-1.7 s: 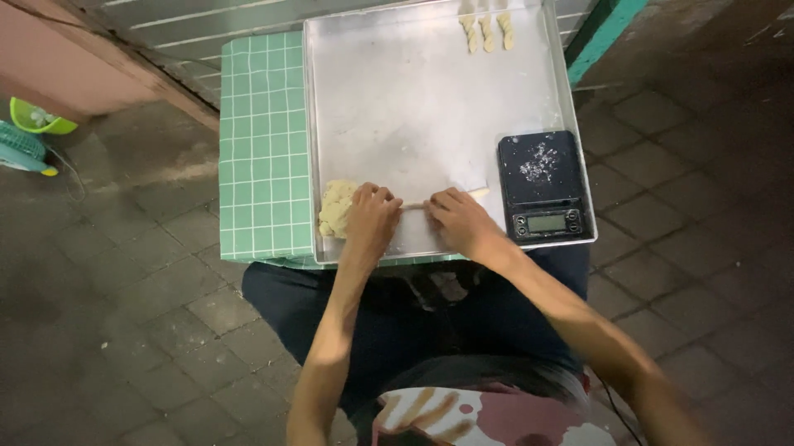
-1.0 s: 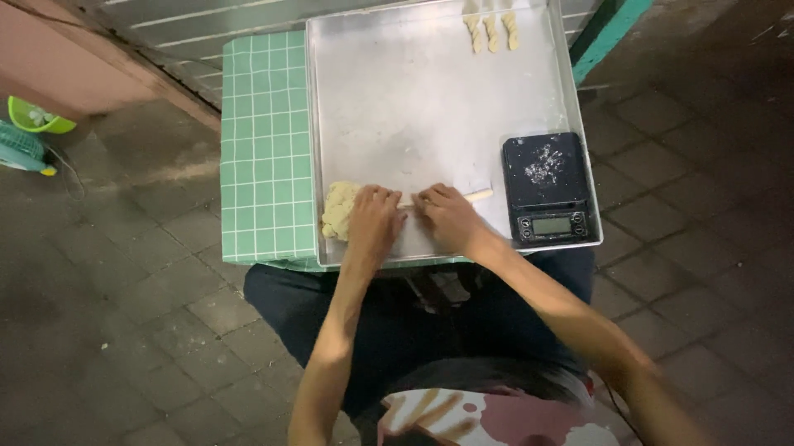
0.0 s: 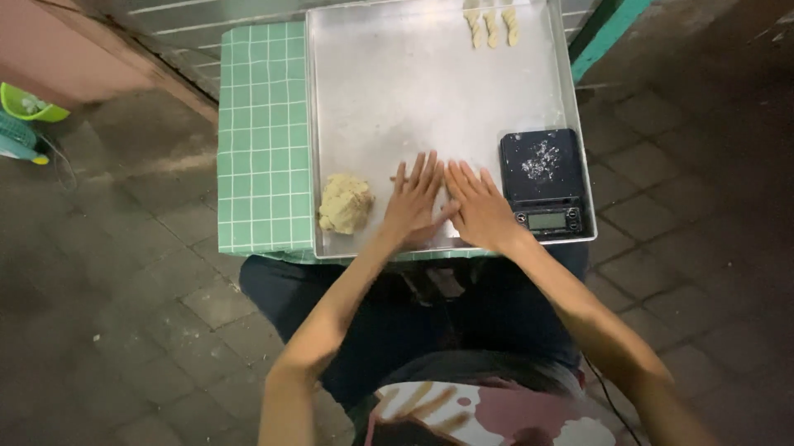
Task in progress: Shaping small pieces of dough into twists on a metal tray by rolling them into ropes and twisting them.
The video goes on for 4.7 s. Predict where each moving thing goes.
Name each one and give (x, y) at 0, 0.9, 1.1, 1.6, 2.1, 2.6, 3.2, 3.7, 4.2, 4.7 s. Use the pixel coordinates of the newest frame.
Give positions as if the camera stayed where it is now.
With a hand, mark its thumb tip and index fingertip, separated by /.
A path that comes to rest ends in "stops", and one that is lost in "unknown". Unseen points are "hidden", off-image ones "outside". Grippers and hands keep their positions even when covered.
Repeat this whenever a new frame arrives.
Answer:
dough rope twist: (442, 178) (435, 170) (437, 159) (438, 198) (440, 196) (429, 195) (437, 194) (440, 193) (433, 152) (439, 193)
left hand: (460, 209)/(442, 164) (469, 185)/(453, 143) (474, 165)/(452, 128) (434, 219)/(435, 195) (437, 197)/(437, 199) (425, 197)/(422, 197) (427, 196)/(426, 196) (462, 228)/(454, 196) (470, 150)/(449, 116) (488, 236)/(467, 197)
right hand: (452, 212)/(444, 172) (481, 216)/(475, 176) (489, 214)/(482, 174) (464, 204)/(461, 190) (449, 196)/(448, 198) (439, 197)/(439, 200) (450, 198)/(447, 193) (472, 221)/(459, 190) (493, 201)/(488, 169) (496, 204)/(489, 169)

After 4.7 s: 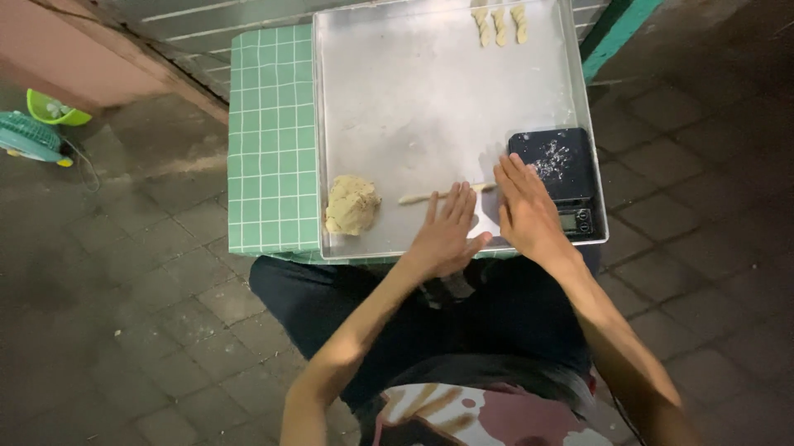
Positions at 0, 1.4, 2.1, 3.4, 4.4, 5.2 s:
dough rope twist: (445, 193) (449, 198) (443, 180) (449, 196) (444, 208) (439, 162)
left hand: (495, 237)/(474, 196) (500, 235)/(489, 201) (453, 199)/(421, 170) (476, 238)/(452, 196) (470, 262)/(436, 215) (462, 162)/(428, 126)
right hand: (504, 204)/(497, 169) (522, 200)/(530, 173) (454, 192)/(465, 159) (469, 226)/(461, 190) (471, 254)/(469, 219) (437, 153)/(442, 119)

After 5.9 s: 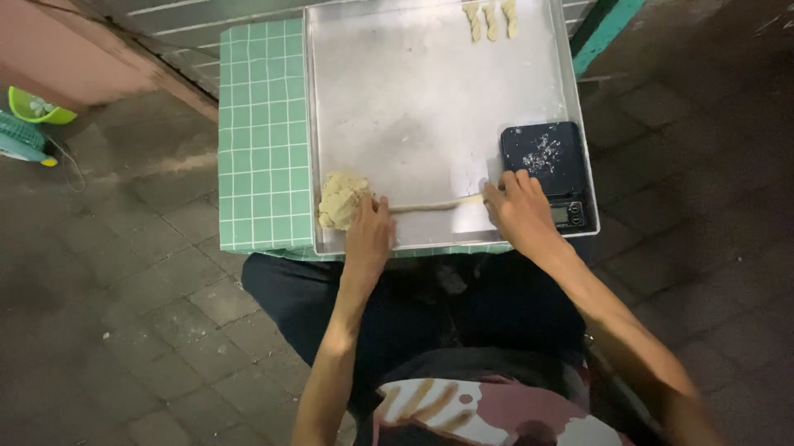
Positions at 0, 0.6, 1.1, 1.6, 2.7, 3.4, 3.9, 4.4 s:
dough rope twist: (433, 206) (434, 206) (437, 205) (436, 206) (435, 189) (426, 185) (437, 183) (434, 187)
left hand: (392, 223)/(384, 201) (401, 214)/(397, 207) (415, 196)/(410, 185) (437, 197)/(433, 188) (429, 202)/(426, 193) (412, 184)/(410, 169) (426, 202)/(421, 186) (431, 199)/(430, 197)
right hand: (489, 203)/(487, 192) (475, 201)/(474, 197) (460, 189)/(460, 179) (436, 191)/(433, 187) (444, 185)/(439, 171) (440, 187)/(436, 171) (453, 180)/(451, 165) (446, 180)/(442, 165)

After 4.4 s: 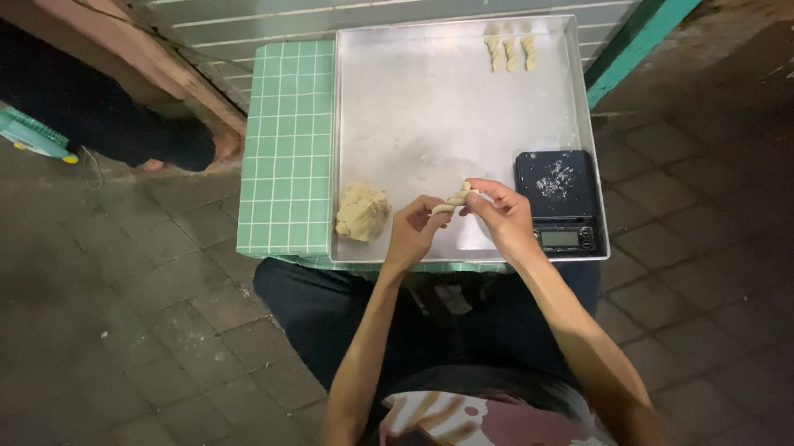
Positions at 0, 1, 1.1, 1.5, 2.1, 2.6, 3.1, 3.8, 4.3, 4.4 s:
dough rope twist: (453, 201) (461, 192) (460, 192) (463, 191) (478, 180) (483, 114) (476, 50) (470, 44) stops
left hand: (449, 212)/(448, 211) (450, 205)/(447, 199) (446, 203)/(449, 200) (453, 210)/(443, 197) (460, 196)/(463, 188) (476, 133)/(474, 131) (474, 69)/(470, 68) (469, 60)/(466, 56) (469, 62)/(469, 61) (471, 64)/(470, 62)
right hand: (465, 195)/(463, 181) (481, 189)/(479, 177) (480, 189)/(478, 175) (481, 187)/(479, 175) (497, 179)/(496, 164) (497, 107)/(494, 94) (485, 38)/(481, 33) (477, 34)/(469, 28) (476, 39)/(472, 36) (477, 45)/(474, 36)

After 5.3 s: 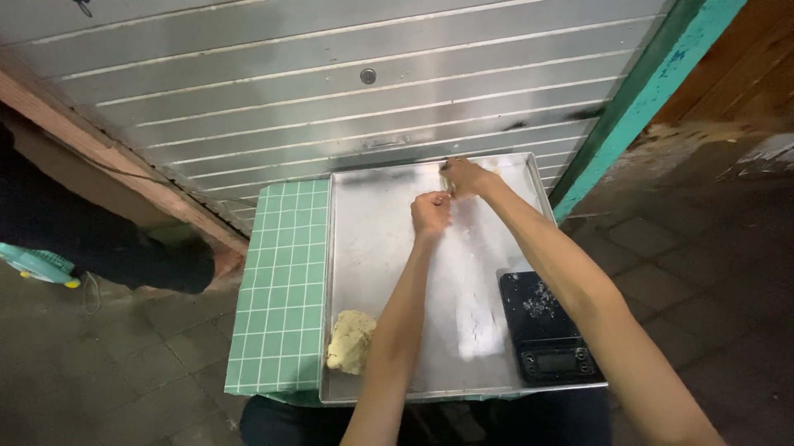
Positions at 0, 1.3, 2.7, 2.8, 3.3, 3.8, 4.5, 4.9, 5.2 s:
large dough lump: (351, 342) (351, 342) (351, 342) (351, 342) (351, 342) (362, 333) stops
left hand: (447, 203)/(450, 196) (439, 201)/(440, 196) (439, 202)/(441, 199) (441, 202)/(443, 197) (384, 227)/(382, 220) (375, 344)/(367, 317) (374, 329)/(374, 327) (369, 324)/(372, 321) (374, 330)/(376, 327)
right hand: (450, 197)/(440, 178) (449, 192)/(445, 180) (449, 200)/(441, 178) (442, 206)/(440, 180) (408, 304)/(396, 275) (369, 357)/(365, 333) (384, 339)/(373, 334) (377, 352)/(366, 330) (376, 341)/(368, 339)

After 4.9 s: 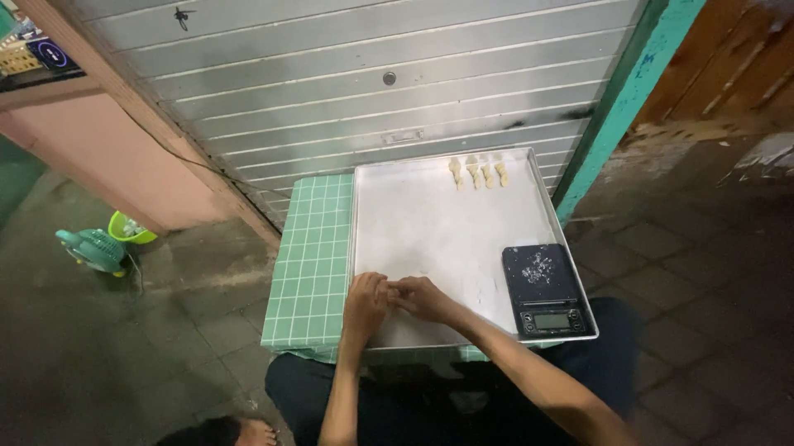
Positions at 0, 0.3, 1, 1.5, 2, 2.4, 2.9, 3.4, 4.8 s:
small dough piece: hidden hidden (395, 287) (434, 295) (395, 291) (404, 284) (415, 274) (539, 265) (542, 274)
left hand: (385, 280)/(387, 281) (389, 282)/(390, 283) (388, 286)/(387, 285) (399, 300)/(392, 285) (393, 306)/(385, 275) (389, 302)/(389, 282) (400, 302)/(391, 274) (401, 297)/(388, 278) (386, 294)/(385, 285)
right hand: (391, 303)/(382, 286) (391, 295)/(384, 293) (393, 291)/(397, 299) (431, 288)/(427, 285) (389, 299)/(388, 279) (392, 296)/(392, 296) (417, 284)/(409, 278) (539, 267)/(544, 259) (393, 292)/(392, 293)

